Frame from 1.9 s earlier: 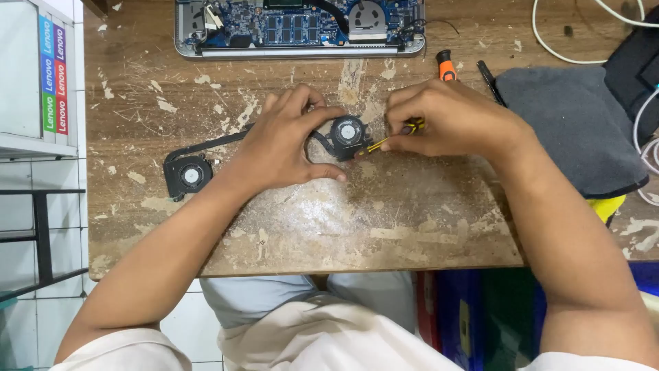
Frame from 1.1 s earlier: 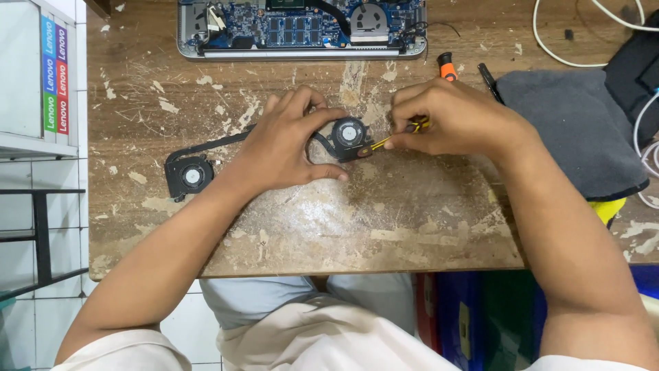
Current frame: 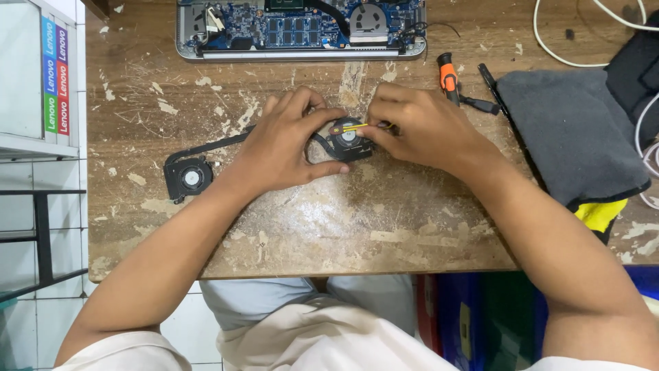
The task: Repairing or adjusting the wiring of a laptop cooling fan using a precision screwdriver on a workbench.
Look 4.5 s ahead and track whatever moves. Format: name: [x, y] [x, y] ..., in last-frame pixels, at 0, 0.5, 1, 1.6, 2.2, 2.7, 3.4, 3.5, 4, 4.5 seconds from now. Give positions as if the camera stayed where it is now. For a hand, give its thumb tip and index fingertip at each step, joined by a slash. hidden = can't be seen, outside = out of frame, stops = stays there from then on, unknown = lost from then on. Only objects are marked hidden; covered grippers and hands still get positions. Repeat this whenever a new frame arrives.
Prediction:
small yellow and black brush: [364, 126] [371, 141] [381, 113] [372, 143] [369, 126] [371, 118] [374, 117] [376, 114] [383, 106] [391, 115]
small round cooling fan: [348, 134] [348, 134] [348, 134] [348, 134] [349, 127] [349, 124] [355, 113] stops
left hand: [346, 172]/[338, 116] [346, 170]/[341, 116] [346, 175]/[344, 111] [346, 171]/[339, 116] [347, 169]/[342, 110] [346, 168]/[340, 107] [347, 174]/[344, 101] [347, 172]/[344, 101] [345, 179]/[343, 103] [346, 171]/[337, 92]
right hand: [366, 135]/[380, 132] [377, 144]/[386, 145] [379, 120]/[387, 109] [383, 151]/[389, 152] [374, 134]/[388, 131] [374, 123]/[389, 120] [370, 124]/[384, 112] [373, 120]/[389, 111] [376, 113]/[391, 106] [390, 121]/[409, 115]

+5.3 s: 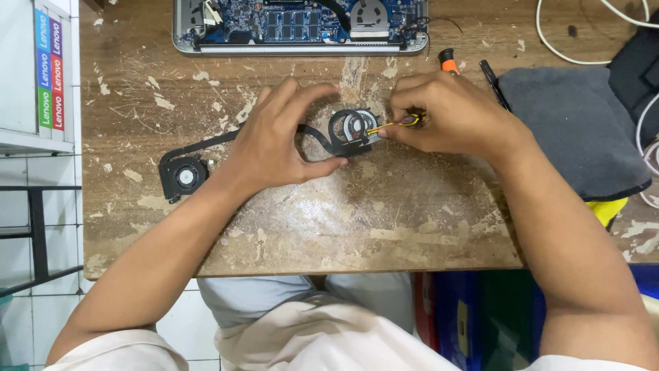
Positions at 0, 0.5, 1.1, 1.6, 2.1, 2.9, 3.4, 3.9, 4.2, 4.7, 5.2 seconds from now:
small yellow and black brush: [389, 126] [393, 151] [392, 151] [391, 151] [390, 151] [385, 151] [400, 109] [396, 114] [394, 120] [390, 122] [388, 121]
heat pipe assembly with attached fan: [230, 136] [227, 138] [218, 145] [207, 155] [214, 159] [214, 147] [214, 146] [210, 146] [215, 148] stops
small round cooling fan: [358, 126] [370, 158] [369, 157] [369, 157] [369, 157] [375, 142] [380, 93] stops
left hand: [345, 166]/[334, 89] [343, 167]/[334, 107] [336, 153]/[324, 126] [319, 115]/[316, 111] [325, 123]/[319, 125] [322, 126]/[320, 125] [326, 126]/[319, 122] [324, 123]/[318, 121] [334, 150]/[333, 107] [336, 152]/[335, 106] [336, 155]/[335, 108]
right hand: [387, 133]/[409, 130] [397, 160]/[413, 153] [392, 162]/[407, 155] [391, 160]/[404, 156] [393, 158]/[401, 158] [389, 158]/[392, 158] [402, 114]/[418, 107] [403, 119]/[430, 113] [409, 125]/[412, 120] [399, 126]/[403, 125] [398, 126]/[402, 124]

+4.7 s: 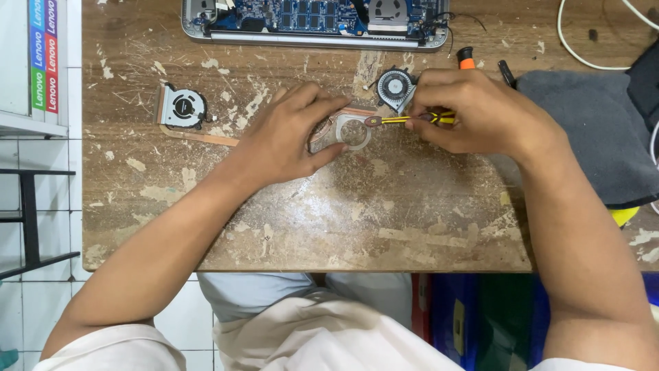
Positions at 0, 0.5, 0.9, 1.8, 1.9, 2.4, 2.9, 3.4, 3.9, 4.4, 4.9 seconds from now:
small yellow and black brush: [405, 120] [402, 119] [376, 119] [364, 134] [360, 126] [373, 139] [385, 141] [395, 130] [363, 115] [354, 114] [356, 112]
left hand: [347, 149]/[349, 101] [347, 151]/[349, 103] [343, 151]/[346, 105] [333, 151]/[341, 104] [335, 152]/[341, 106] [344, 160]/[340, 104] [345, 164]/[341, 105] [344, 162]/[340, 106] [344, 156]/[341, 106] [343, 156]/[339, 106] [350, 161]/[340, 106]
right hand: [414, 124]/[418, 123] [412, 124]/[417, 123] [386, 123]/[391, 126] [377, 140]/[377, 140] [379, 134]/[372, 136] [384, 143]/[387, 151] [395, 143]/[398, 149] [397, 137]/[404, 133] [367, 126]/[377, 126] [367, 126]/[373, 133] [367, 127]/[372, 127]

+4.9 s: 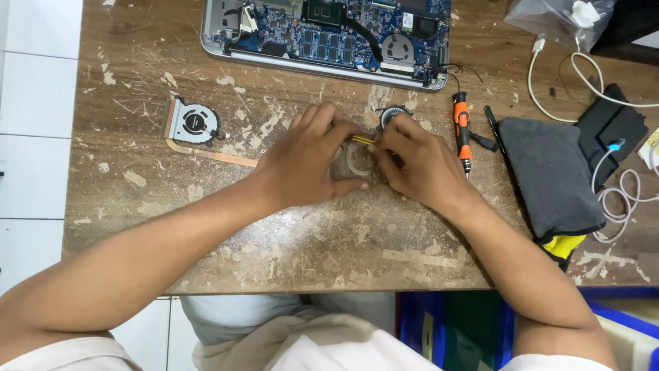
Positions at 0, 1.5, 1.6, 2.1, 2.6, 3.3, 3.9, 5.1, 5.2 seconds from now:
small yellow and black brush: [370, 141] [357, 163] [355, 158] [368, 142] [372, 146] [375, 140] [372, 140] [380, 142] [380, 140]
left hand: [364, 186]/[355, 134] [323, 114]/[352, 133] [325, 114]/[351, 135] [330, 119]/[353, 139] [339, 127]/[357, 121] [357, 144]/[363, 115] [360, 147]/[361, 118] [356, 148]/[367, 120] [358, 148]/[368, 121]
right hand: [379, 155]/[384, 156] [371, 170]/[377, 178] [367, 168]/[373, 175] [378, 153]/[384, 159] [377, 153]/[386, 154] [386, 139]/[393, 154] [385, 144]/[388, 151] [384, 146]/[396, 147] [385, 144]/[397, 147]

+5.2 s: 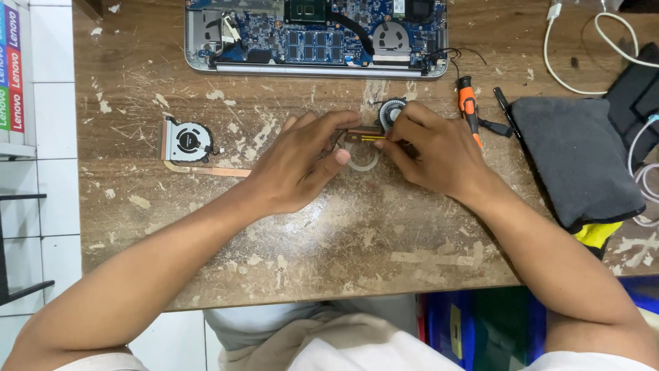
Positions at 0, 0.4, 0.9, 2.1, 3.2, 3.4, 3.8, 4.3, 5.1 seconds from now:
small yellow and black brush: [378, 138] [377, 139] [402, 141] [403, 140] [374, 156] [373, 158] [376, 160] [396, 162] [398, 159]
left hand: [346, 153]/[361, 120] [347, 149]/[359, 117] [346, 151]/[358, 120] [351, 153]/[361, 123] [352, 156]/[364, 126] [352, 155]/[363, 127] [351, 155]/[363, 128] [352, 154]/[362, 128] [354, 153]/[360, 136]
right hand: [383, 141]/[396, 143] [382, 143]/[392, 145] [406, 146]/[413, 148] [406, 144]/[414, 145] [380, 162]/[394, 162] [380, 164]/[394, 163] [380, 164]/[396, 165] [396, 165]/[413, 161] [399, 163]/[414, 162]

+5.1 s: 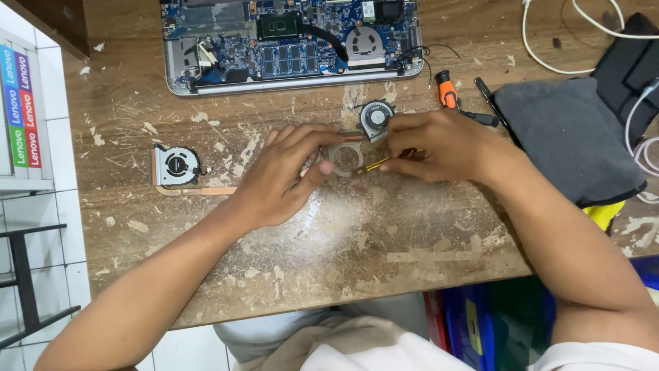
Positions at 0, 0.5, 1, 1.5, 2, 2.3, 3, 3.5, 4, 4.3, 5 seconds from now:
small yellow and black brush: [384, 161] [387, 159] [374, 164] [357, 161] [381, 142] [355, 147] [388, 161] [387, 144] [381, 142] [361, 145] [359, 144]
left hand: [331, 162]/[342, 143] [332, 161]/[342, 151] [334, 163]/[340, 151] [334, 161]/[342, 150] [333, 163]/[342, 148] [334, 161]/[342, 146] [333, 162]/[343, 146] [332, 161]/[341, 147] [332, 162]/[341, 143] [330, 161]/[337, 127] [331, 159]/[336, 125]
right hand: [385, 165]/[399, 162] [391, 164]/[403, 160] [376, 171]/[389, 170] [361, 165]/[375, 164] [384, 146]/[395, 145] [361, 153]/[372, 157] [393, 167]/[399, 161] [390, 151]/[401, 150] [387, 149]/[395, 144] [366, 147]/[379, 149] [367, 140]/[381, 153]

